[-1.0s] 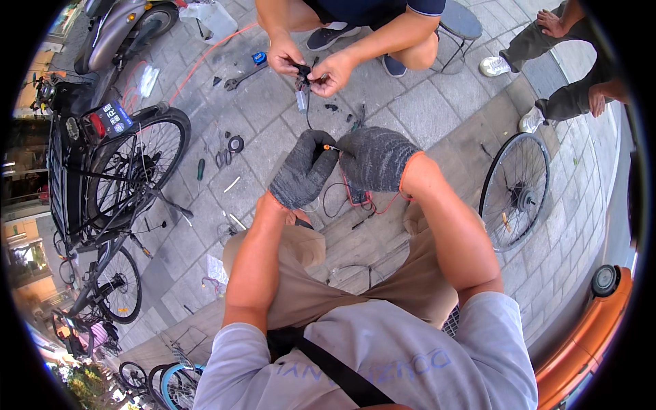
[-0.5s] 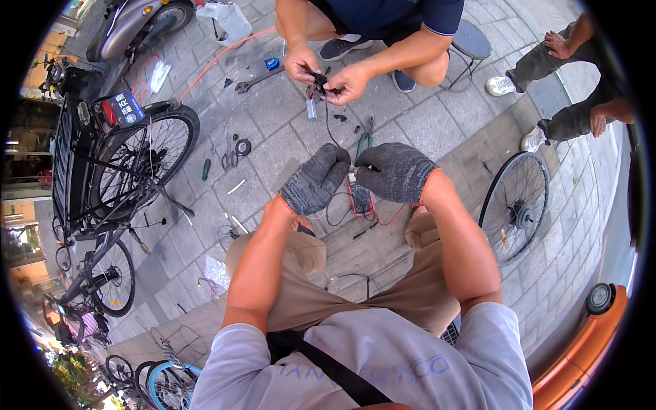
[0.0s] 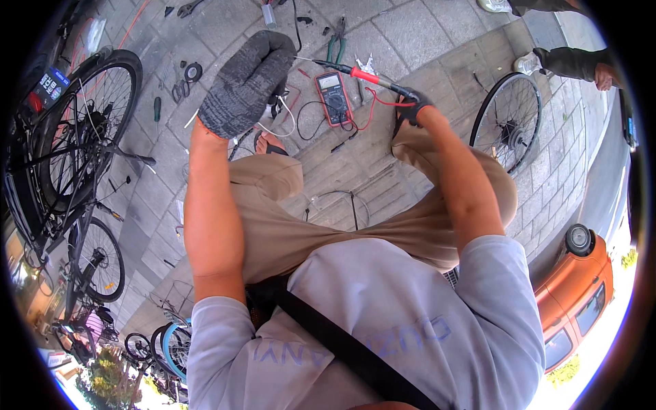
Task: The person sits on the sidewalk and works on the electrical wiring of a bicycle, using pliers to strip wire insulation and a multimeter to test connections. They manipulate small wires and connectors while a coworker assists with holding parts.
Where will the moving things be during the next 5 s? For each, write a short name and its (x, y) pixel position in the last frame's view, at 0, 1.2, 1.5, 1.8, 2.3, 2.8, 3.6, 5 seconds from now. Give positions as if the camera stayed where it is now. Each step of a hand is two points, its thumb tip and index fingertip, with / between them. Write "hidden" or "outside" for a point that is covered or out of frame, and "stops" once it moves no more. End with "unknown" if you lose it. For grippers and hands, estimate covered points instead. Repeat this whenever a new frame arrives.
red digital multimeter: (334, 99) (334, 99) (334, 99) (334, 99) (334, 99) (334, 99) (346, 69) (355, 45)
red test probe with lead: (361, 75) (351, 101) (344, 100) (349, 102) (350, 104) (346, 103) (330, 91) (337, 81)
black test probe with lead: (339, 146) (373, 27) (350, 21) (321, 0) (298, 5) hidden hidden outside
black switch cable with orange connector: (298, 43) (292, 51) (291, 44) (294, 43) (296, 48) (268, 39) (273, 44) (298, 33)
left hand: (282, 57)/(288, 51) (283, 73)/(288, 70) (283, 83)/(289, 75) (283, 85)/(293, 71) (289, 75)/(294, 69) (281, 85)/(287, 72) (268, 80)/(274, 71) (271, 71)/(276, 69)
right hand: (399, 101)/(404, 105) (371, 30)/(372, 20) (349, 28)/(350, 17) (328, 3)/outside outside outside (329, 76)/(352, 67) (346, 61)/(369, 54)

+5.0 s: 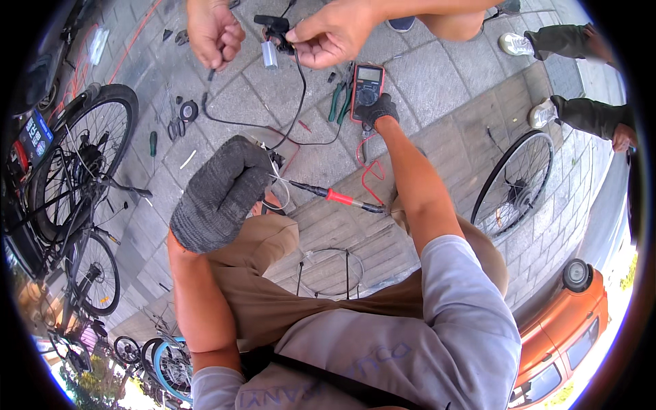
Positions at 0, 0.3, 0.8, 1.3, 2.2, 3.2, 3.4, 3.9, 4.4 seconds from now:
red digital multimeter: (367, 90) (372, 91) (373, 95) (373, 94) (363, 121) (363, 121) (363, 121) (363, 121) hidden
red test probe with lead: (336, 196) (335, 196) (341, 201) (344, 202) (401, 157) (377, 134) (517, 139) (444, 156) (318, 216)
black switch cable with orange connector: (293, 123) (297, 119) (311, 129) (310, 135) (295, 124) (289, 124) (290, 131) (274, 135) (246, 169)
left hand: (258, 179)/(265, 174) (255, 178)/(260, 173) (263, 181)/(268, 177) (266, 183)/(272, 180) (289, 157)/(294, 152) (270, 152)/(286, 134) (269, 153)/(285, 136) (249, 149)/(252, 127) (270, 195)/(261, 164)
right hand: (355, 109)/(380, 101) (370, 96)/(368, 100) (373, 104)/(387, 112) (366, 83)/(378, 89) (389, 173)/(392, 159) (373, 158)/(357, 46) (486, 160)/(501, 58) (378, 115)/(345, 91) (284, 199)/(251, 176)

